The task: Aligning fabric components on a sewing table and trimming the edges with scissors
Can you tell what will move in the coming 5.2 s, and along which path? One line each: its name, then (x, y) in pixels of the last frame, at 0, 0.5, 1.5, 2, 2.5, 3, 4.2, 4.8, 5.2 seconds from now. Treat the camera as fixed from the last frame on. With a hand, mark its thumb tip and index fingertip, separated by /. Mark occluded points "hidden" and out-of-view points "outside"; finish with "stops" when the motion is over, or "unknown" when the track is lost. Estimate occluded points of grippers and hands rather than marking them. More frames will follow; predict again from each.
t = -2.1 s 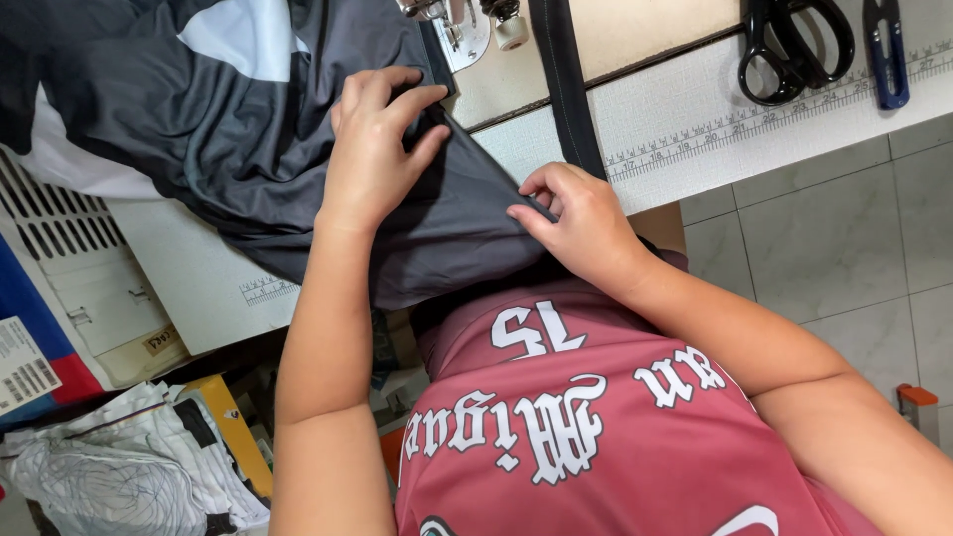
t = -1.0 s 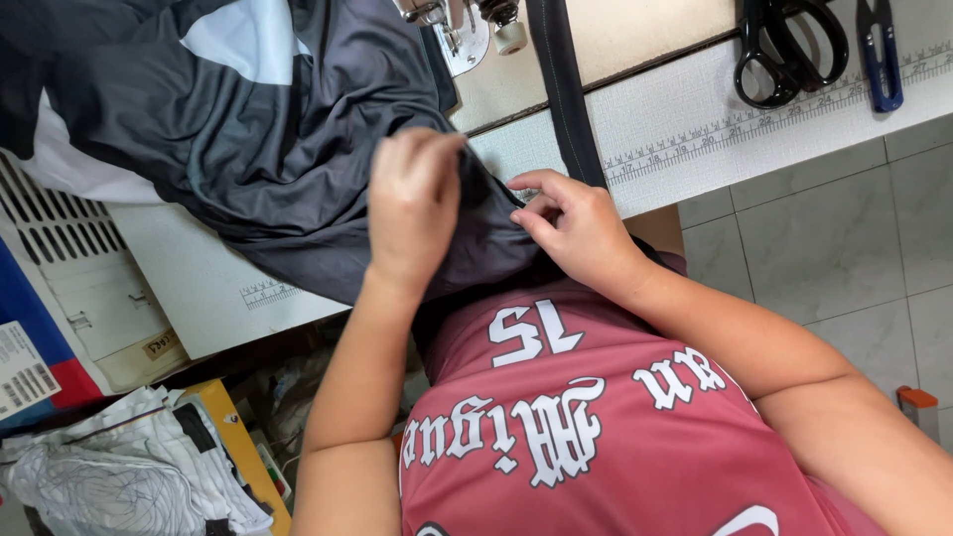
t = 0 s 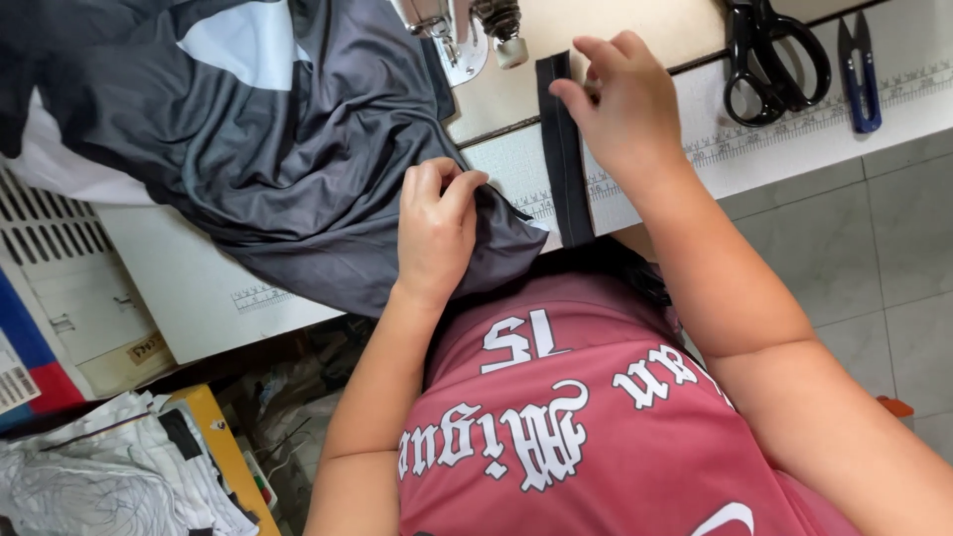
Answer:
black fabric binding strip: (566, 164) (511, 185) (501, 187) (504, 190) (502, 190) (501, 187) stops
left hand: (461, 183)/(479, 174) (450, 185)/(472, 177) (440, 185)/(456, 176) (461, 180)/(478, 172) (425, 145)/(431, 120) (431, 136)/(429, 133) (431, 101)/(441, 84) (442, 110)/(447, 87) (445, 108)/(454, 91)
right hand: (561, 92)/(571, 65) (467, 131)/(475, 110) (447, 125)/(454, 80) (450, 121)/(448, 73) (450, 130)/(448, 64) (448, 109)/(452, 89) (451, 110)/(470, 40) (469, 107)/(485, 100) (461, 105)/(476, 113)

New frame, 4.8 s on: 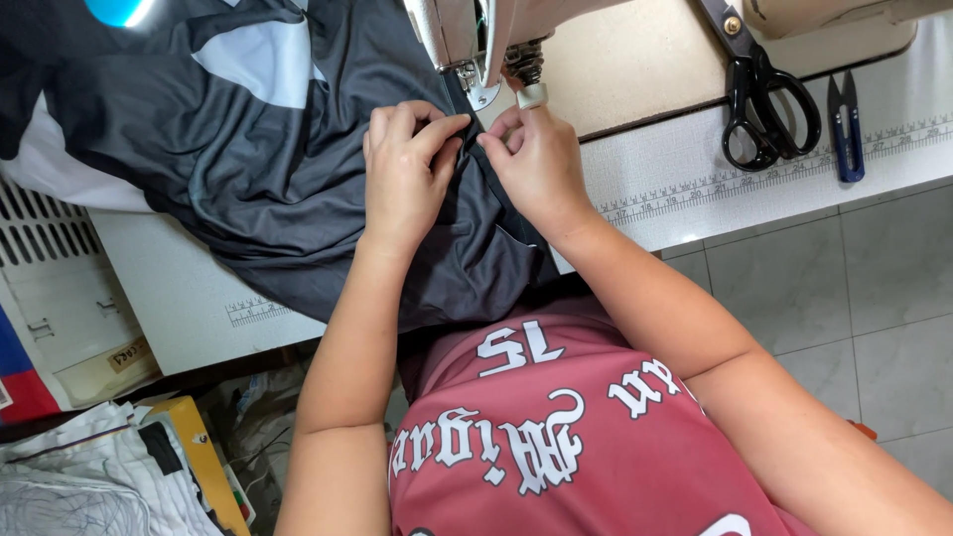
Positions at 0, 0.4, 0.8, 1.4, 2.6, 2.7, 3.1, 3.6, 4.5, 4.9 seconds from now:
black fabric binding strip: (509, 214) (509, 211) (501, 185) (492, 178) (496, 177) (498, 177) (497, 180) (501, 182) (504, 182) (492, 169)
left hand: (457, 140)/(464, 118) (461, 138)/(471, 123) (460, 143)/(471, 122) (461, 139)/(477, 132) (446, 140)/(478, 136) (455, 143)/(479, 138) (471, 151)/(477, 137) (476, 149)/(475, 133) (476, 153)/(471, 141) (475, 149)/(468, 143)
right hand: (482, 137)/(499, 132) (475, 135)/(490, 143) (507, 194)/(507, 178) (473, 203)/(494, 202) (528, 219)/(503, 200) (525, 216)/(500, 211) (518, 228)/(498, 208) (527, 236)/(499, 200) (502, 228)/(497, 205) (496, 220)/(502, 202)

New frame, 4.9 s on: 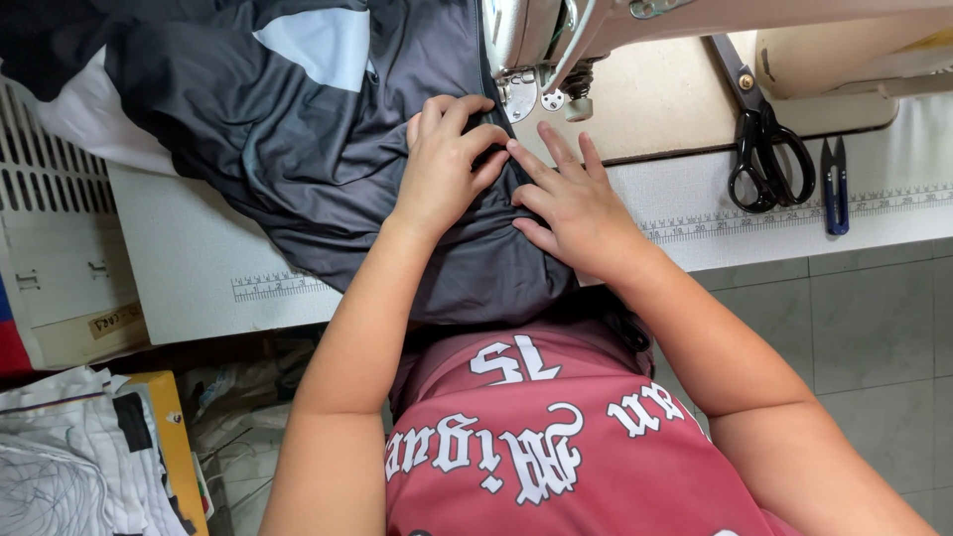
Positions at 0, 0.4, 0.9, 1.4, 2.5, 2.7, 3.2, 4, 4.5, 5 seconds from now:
black fabric binding strip: (520, 174) (518, 170) (516, 172) (518, 161) (517, 161) (521, 198) (520, 194) (514, 162) stops
left hand: (507, 152)/(501, 145) (498, 155)/(495, 146) (499, 155)/(486, 134) (499, 147)/(484, 93) (506, 112)/(495, 107) (510, 127)/(521, 100) (506, 134)/(519, 112) (479, 139)/(504, 111) (472, 121)/(491, 89) (452, 112)/(469, 56)

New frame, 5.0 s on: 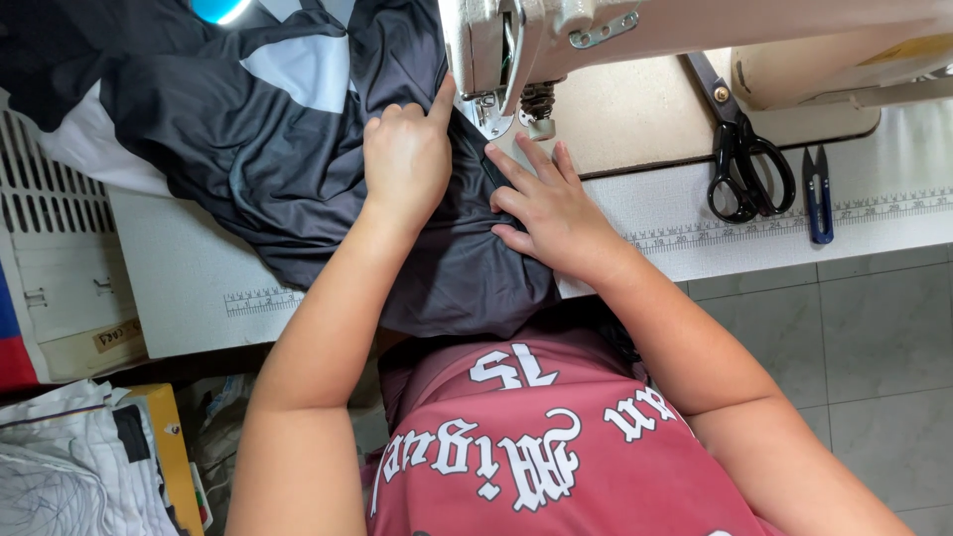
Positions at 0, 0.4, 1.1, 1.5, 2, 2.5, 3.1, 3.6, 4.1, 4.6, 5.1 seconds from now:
dark gray jersey garment with white panels: (307, 162) (307, 167) (308, 168) (309, 168) (308, 168) (310, 168) (305, 165) (307, 166) (311, 159) (311, 142) (312, 134)
black fabric binding strip: (490, 174) (490, 177) (499, 180) (501, 182) (502, 184) (502, 181) (495, 166) (515, 226) (517, 223) (513, 216) (510, 212)
left hand: (429, 131)/(443, 77) (466, 158)/(469, 133) (467, 152)/(470, 122) (471, 154)/(470, 121) (476, 154)/(473, 122) (480, 152)/(468, 141) (475, 154)/(467, 136) (474, 149)/(465, 129) (471, 139)/(462, 114) (464, 120)/(468, 86) (466, 114)/(469, 78)
right hand: (497, 232)/(505, 213) (496, 233)/(504, 214) (496, 228)/(504, 223) (501, 232)/(502, 228) (504, 233)/(507, 229) (501, 229)/(503, 226) (491, 228)/(496, 222) (496, 195)/(492, 178) (496, 185)/(491, 172) (492, 171)/(490, 156) (490, 168)/(488, 151)

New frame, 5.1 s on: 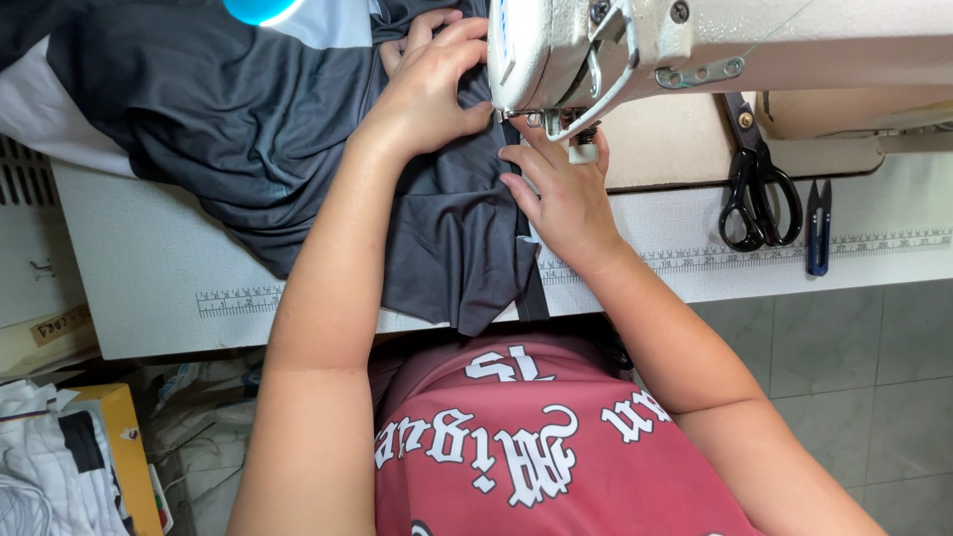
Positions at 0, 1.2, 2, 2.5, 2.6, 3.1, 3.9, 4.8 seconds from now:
dark gray jersey garment with white panels: (311, 122) (320, 153) (339, 156) (348, 151) (341, 147) (341, 147) (355, 154) (314, 159)
black fabric binding strip: (524, 225) (528, 261) (525, 234) (529, 217) (526, 214) (528, 223) (535, 231) (524, 230)
left hand: (485, 114)/(492, 75) (503, 221)/(493, 225) (475, 215)/(480, 220) (400, 237)/(401, 216) (375, 242)/(360, 207) (322, 233)/(312, 200) (513, 247)/(544, 240) (502, 166)/(491, 180)
right hand: (507, 176)/(507, 158) (522, 210)/(542, 205) (496, 277)/(499, 259) (503, 281)/(507, 236) (503, 283)/(512, 232) (510, 293)/(513, 245) (524, 295)/(540, 234) (517, 302)/(514, 267)

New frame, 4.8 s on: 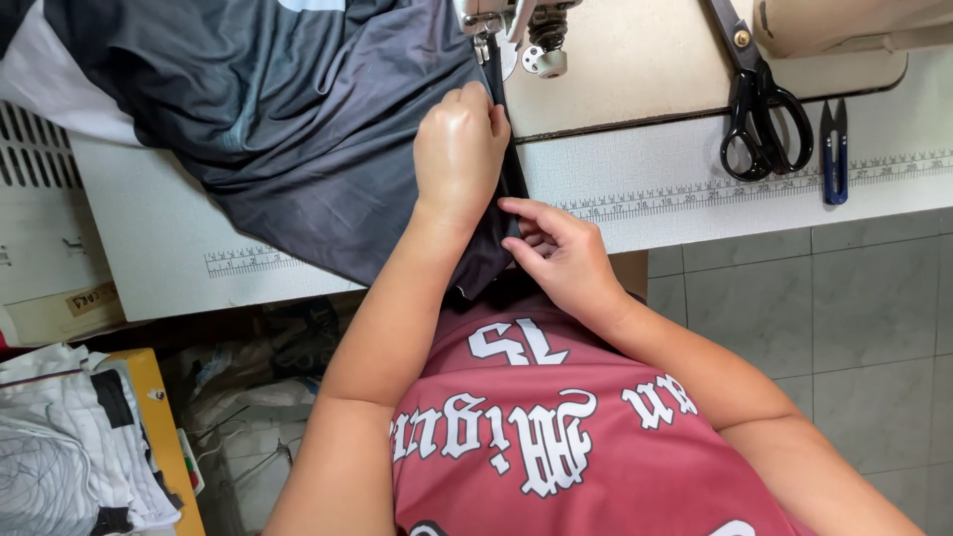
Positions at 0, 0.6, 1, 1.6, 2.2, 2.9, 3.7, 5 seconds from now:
dark gray jersey garment with white panels: (298, 107) (300, 109) (305, 106) (313, 120) (312, 132) (310, 128) (308, 124) (310, 143)
left hand: (488, 111)/(477, 124) (505, 118)/(488, 135) (478, 119)/(488, 92) (487, 144)/(487, 94) (470, 237)/(463, 179) (468, 242)/(464, 181) (485, 138)/(483, 89) (476, 146)/(478, 95)
right hand: (509, 244)/(503, 207) (517, 244)/(513, 204) (518, 245)/(513, 201) (518, 229)/(502, 210) (516, 231)/(511, 207) (522, 237)/(516, 208) (528, 241)/(522, 212) (524, 244)/(511, 219)

